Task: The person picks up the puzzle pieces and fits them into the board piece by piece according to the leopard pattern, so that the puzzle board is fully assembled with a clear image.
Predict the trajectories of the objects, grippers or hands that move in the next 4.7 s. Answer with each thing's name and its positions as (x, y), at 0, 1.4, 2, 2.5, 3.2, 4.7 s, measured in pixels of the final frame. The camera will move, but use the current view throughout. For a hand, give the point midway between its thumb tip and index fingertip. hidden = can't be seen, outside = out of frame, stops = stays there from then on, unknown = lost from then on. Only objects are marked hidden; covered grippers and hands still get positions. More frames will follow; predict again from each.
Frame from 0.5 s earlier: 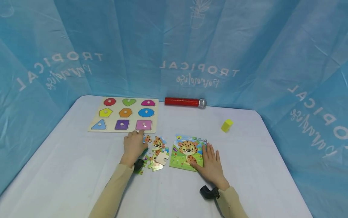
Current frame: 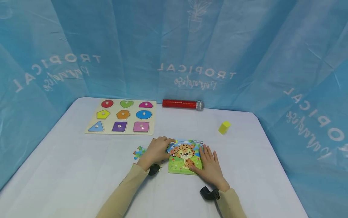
leopard forehead jigsaw piece: hidden hidden (158, 146) (158, 146) (164, 143) (188, 145)
left hand: (169, 147) (161, 143) (151, 143) (154, 142) (159, 140) (189, 156)

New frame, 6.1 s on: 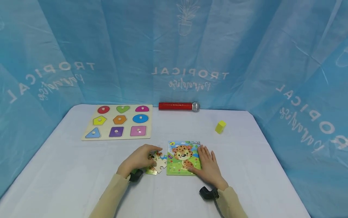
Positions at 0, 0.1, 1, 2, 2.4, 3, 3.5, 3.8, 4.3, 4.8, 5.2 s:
grass corner jigsaw piece with leopard tail: (160, 164) (160, 164) (154, 151) (178, 160) (187, 167) (195, 170) stops
blue corner jigsaw piece with tree: (138, 156) (138, 156) (138, 156) (138, 156) (138, 156) (138, 156) (138, 156) (137, 156) (143, 150) (184, 150) (191, 152)
left hand: (157, 156) (158, 160) (151, 154) (177, 154) (182, 173) (192, 178) (133, 157) (135, 155) (140, 148) (181, 147) (187, 148)

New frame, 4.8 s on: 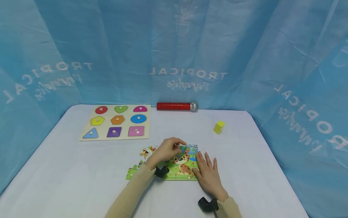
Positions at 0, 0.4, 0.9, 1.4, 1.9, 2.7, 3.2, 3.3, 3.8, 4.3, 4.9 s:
blue corner jigsaw piece with tree: (182, 150) (189, 152) (191, 151) (192, 150) (192, 148) stops
leopard face jigsaw piece: (147, 152) (147, 152) (147, 152) (147, 152) (147, 152) (150, 151) (156, 147) (162, 148) (182, 155) stops
left hand: (179, 147) (185, 148) (185, 160) (189, 157) (189, 154) (145, 149) (157, 143) (163, 144) (179, 152) (179, 166) (179, 162)

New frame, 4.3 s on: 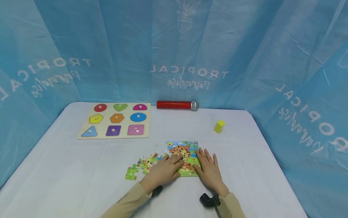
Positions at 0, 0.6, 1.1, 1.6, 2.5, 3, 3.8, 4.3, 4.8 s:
green and blue pond jigsaw piece: (158, 159) (158, 159) (158, 159) (158, 159) (158, 159) (158, 158) (160, 153) (185, 156) (192, 159)
left hand: (179, 166) (179, 162) (180, 163) (180, 162) (144, 157) (152, 156) (154, 154) (179, 155) (185, 166)

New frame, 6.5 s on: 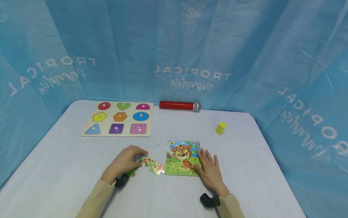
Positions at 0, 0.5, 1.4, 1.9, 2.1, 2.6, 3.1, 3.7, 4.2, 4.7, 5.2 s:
green butterfly jigsaw piece: (145, 161) (168, 152) (173, 157) stops
green grass corner jigsaw piece: (131, 173) (131, 173) (131, 173) (131, 173) (131, 173) (131, 171) (130, 170) (145, 166) (168, 167) (170, 169) (171, 170)
leopard body jigsaw piece: (157, 168) (157, 168) (157, 168) (157, 168) (157, 168) (157, 168) (157, 168) (157, 168) (154, 165) (151, 163) (148, 160)
left hand: (141, 158) (167, 146) (178, 165) (176, 165) (175, 164) (152, 162) (128, 170) (144, 163) (170, 161) (169, 162) (151, 158)

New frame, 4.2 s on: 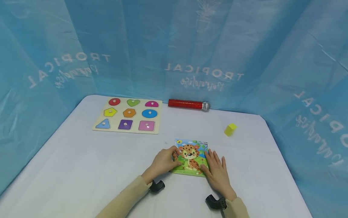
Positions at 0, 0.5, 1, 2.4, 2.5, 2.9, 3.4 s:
leopard body jigsaw piece: (161, 163) (158, 161) (156, 158) (176, 160) (179, 161) (188, 164) (191, 165)
left hand: (176, 159) (176, 160) (158, 156) (172, 153) (175, 154) (184, 158) (189, 159)

